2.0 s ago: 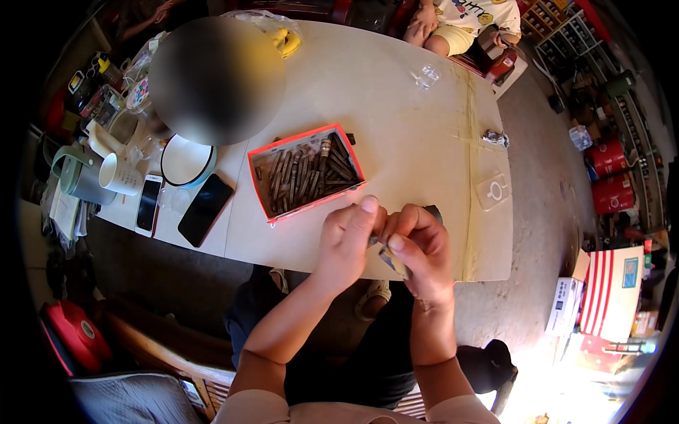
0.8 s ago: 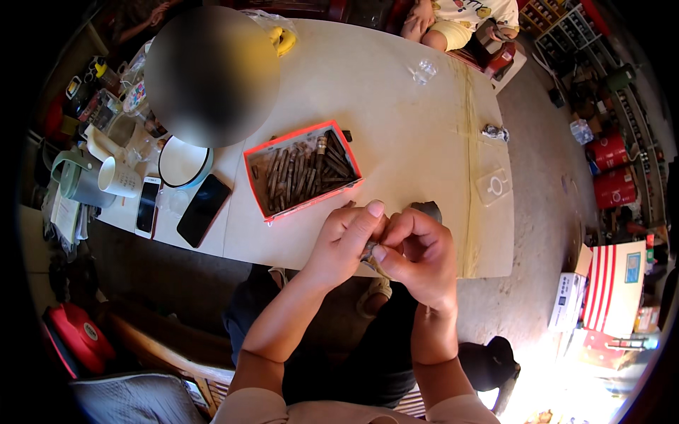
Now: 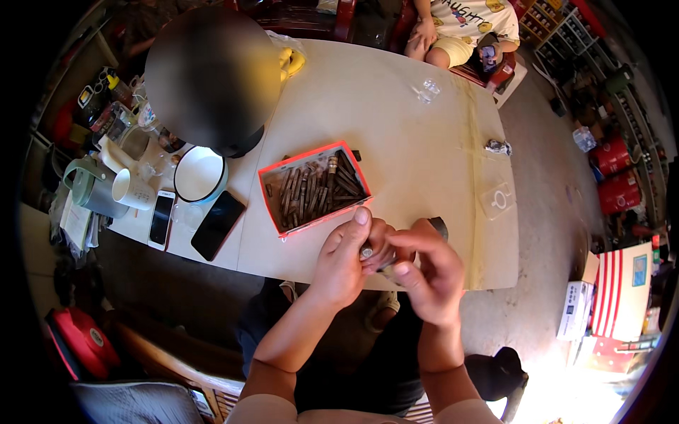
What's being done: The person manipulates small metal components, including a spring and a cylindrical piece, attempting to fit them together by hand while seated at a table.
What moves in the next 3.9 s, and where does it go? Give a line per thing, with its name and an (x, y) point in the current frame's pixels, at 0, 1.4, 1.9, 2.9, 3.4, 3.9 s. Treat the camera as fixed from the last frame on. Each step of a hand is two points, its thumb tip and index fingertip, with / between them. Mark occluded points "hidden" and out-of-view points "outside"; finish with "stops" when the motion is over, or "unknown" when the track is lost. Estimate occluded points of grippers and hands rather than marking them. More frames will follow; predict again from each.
small cylindrical metal bit: (366, 252) (377, 265) (379, 267) (374, 249) (380, 260) (382, 263)
small gray sandpaper piece with tan backing: (392, 272) (375, 280) (393, 293) (376, 257) (392, 286) (399, 285)
left hand: (358, 204)/(363, 256) (373, 230)/(367, 260) (380, 237)/(369, 259) (364, 211)/(373, 255) (382, 231)/(369, 254) (385, 236)/(369, 255)
right hand: (389, 268)/(392, 239) (376, 277)/(389, 260) (382, 272)/(389, 261) (374, 264)/(386, 249) (381, 267)/(388, 250) (385, 266)/(389, 254)

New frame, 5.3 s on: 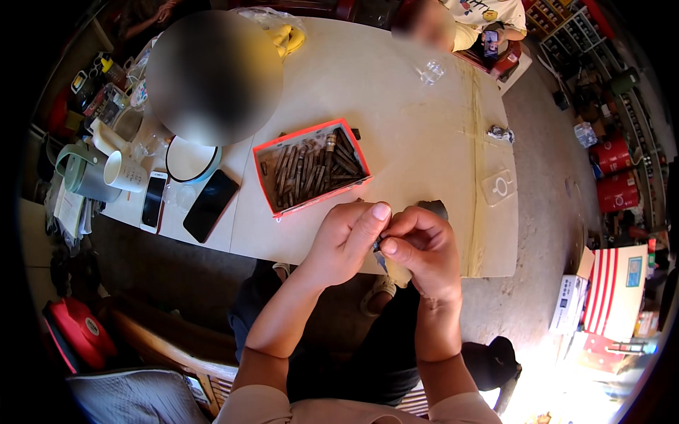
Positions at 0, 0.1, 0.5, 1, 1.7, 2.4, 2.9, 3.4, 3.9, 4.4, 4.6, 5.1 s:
small cylindrical metal bit: (379, 241) (377, 237) (375, 236) (375, 233) (369, 227) (345, 216) (343, 203) (361, 234) (378, 247) (378, 248) (377, 246) (378, 242)
small gray sandpaper piece with tan backing: (394, 267) (391, 266) (386, 260) (399, 253) (403, 251) (354, 235) (367, 239) (371, 257) (380, 266) (391, 271) (383, 267) (386, 267)
left hand: (381, 205)/(372, 235) (381, 204)/(372, 234) (379, 197)/(372, 232) (370, 185)/(371, 236) (362, 183)/(364, 233) (331, 167)/(340, 222) (335, 163)/(344, 217) (356, 187)/(355, 232) (389, 212)/(383, 243) (387, 212)/(386, 244) (388, 209)/(387, 241) (385, 206)/(385, 241)
right hand: (381, 246)/(390, 237) (379, 243)/(388, 234) (375, 240)/(387, 234) (393, 232)/(403, 227) (398, 233)/(409, 224) (342, 256)/(362, 247) (361, 233)/(369, 219) (365, 261)/(382, 237) (375, 258)/(392, 242) (378, 258)/(397, 244) (376, 255)/(395, 246) (377, 251)/(397, 240)

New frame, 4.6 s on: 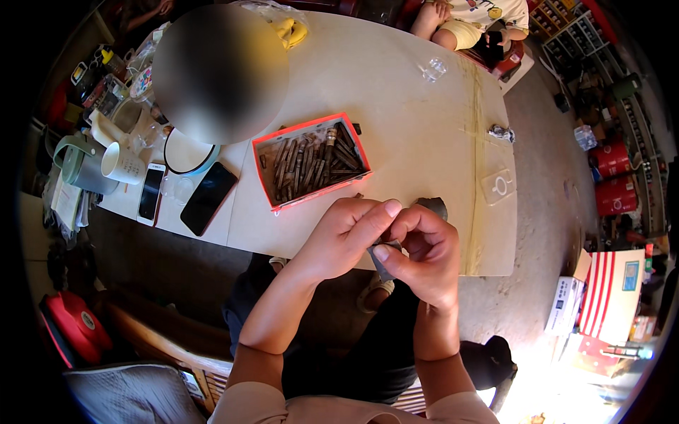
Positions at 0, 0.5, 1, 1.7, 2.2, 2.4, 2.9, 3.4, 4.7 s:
small cylindrical metal bit: (379, 242) (379, 237) (373, 252) (376, 255) (372, 247) (374, 252) (382, 253) hidden hidden
small gray sandpaper piece with tan backing: (384, 263) (388, 263) (386, 255) (387, 255) (380, 276) (393, 265) (389, 270) (379, 262) (382, 260)
left hand: (391, 204)/(389, 236) (388, 201)/(386, 237) (371, 198)/(366, 242) (378, 215)/(368, 248) (366, 200)/(368, 243) (372, 207)/(365, 248) (386, 211)/(373, 245) (386, 208)/(374, 241) (388, 201)/(374, 240)
right hand: (377, 251)/(396, 242) (378, 247)/(399, 236) (376, 265)/(385, 266) (371, 274)/(386, 275) (375, 276)/(391, 271) (376, 269)/(392, 258) (385, 255)/(393, 254) (384, 243)/(395, 252) (384, 242)/(396, 251)

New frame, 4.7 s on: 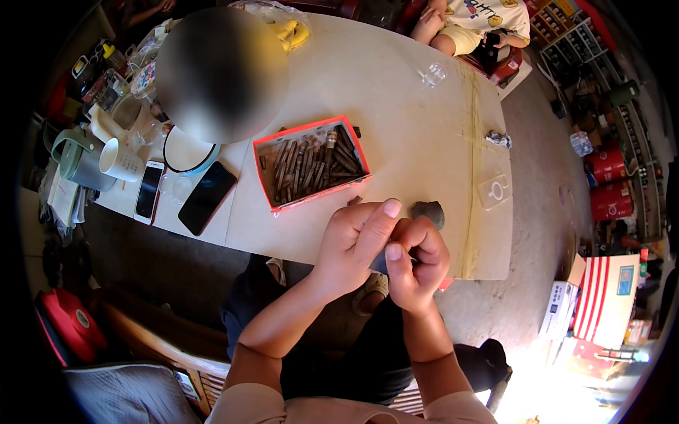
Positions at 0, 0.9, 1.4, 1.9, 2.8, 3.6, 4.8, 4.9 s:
small cylindrical metal bit: hidden (382, 241) hidden hidden (381, 259) (396, 231) stops
small gray sandpaper piece with tan backing: (383, 262) (381, 257) (384, 254) (381, 249) (429, 280) (410, 254) (420, 260) (409, 259)
left hand: (391, 204)/(375, 242) (390, 196)/(377, 241) (391, 198)/(386, 244) (387, 194)/(378, 238) (371, 226)/(383, 258) (390, 216)/(413, 218) (391, 208)/(414, 228) (395, 208)/(418, 224)
right hand: (385, 244)/(397, 253) (384, 243)/(397, 250) (387, 237)/(402, 248) (381, 234)/(399, 245) (457, 282)/(443, 266) (398, 253)/(413, 242) (417, 256)/(426, 251) (398, 253)/(414, 249)

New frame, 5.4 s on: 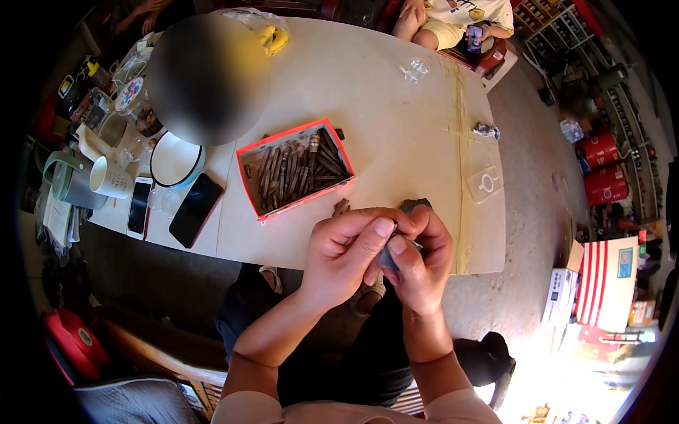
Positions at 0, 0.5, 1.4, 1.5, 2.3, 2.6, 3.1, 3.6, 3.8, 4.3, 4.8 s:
small cylindrical metal bit: (392, 229) (387, 227) (379, 219) (379, 217) (377, 209) (370, 210) (378, 213) (387, 214) (385, 213) stops
small gray sandpaper piece with tan backing: (392, 255) (387, 253) (379, 245) (378, 244) (380, 232) (384, 234) (389, 241) (386, 242) (384, 240) stops
left hand: (382, 221)/(405, 231) (377, 218)/(400, 230) (366, 205)/(388, 219) (366, 204)/(388, 218) (365, 203)/(389, 208) (359, 199)/(385, 199) (367, 202)/(394, 202) (374, 210)/(399, 210) stops
right hand: (382, 245)/(404, 249) (378, 242)/(405, 245) (371, 234)/(394, 241) (371, 233)/(394, 241) (379, 216)/(389, 225) (387, 219)/(391, 225) (383, 227)/(397, 233) stops

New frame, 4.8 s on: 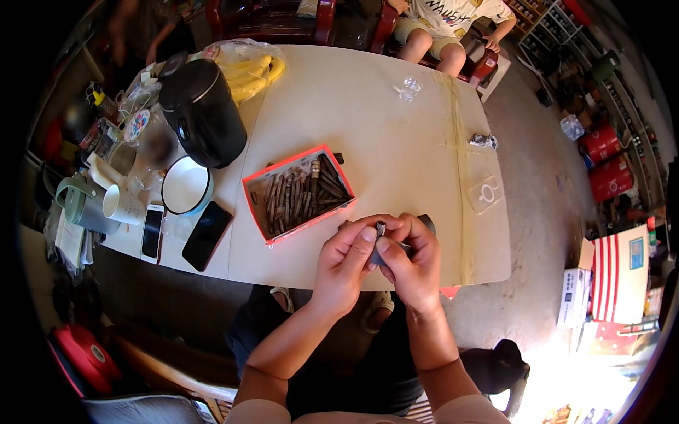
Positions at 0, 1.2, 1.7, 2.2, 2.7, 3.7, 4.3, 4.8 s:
small gray sandpaper piece with tan backing: (382, 254) (373, 245) (376, 252) (404, 252) (398, 258) (394, 257) stops
left hand: (370, 229)/(394, 225) (359, 222)/(378, 222) (359, 224)/(379, 226) (369, 222)/(393, 212) (379, 230)/(401, 224) (380, 233)/(402, 225) (378, 233)/(400, 223) (379, 231)/(400, 220)
right hand: (379, 242)/(395, 252) (369, 234)/(377, 244) (372, 238)/(382, 249) (407, 232)/(411, 241) (392, 244)/(407, 251) (389, 241)/(399, 247) stops

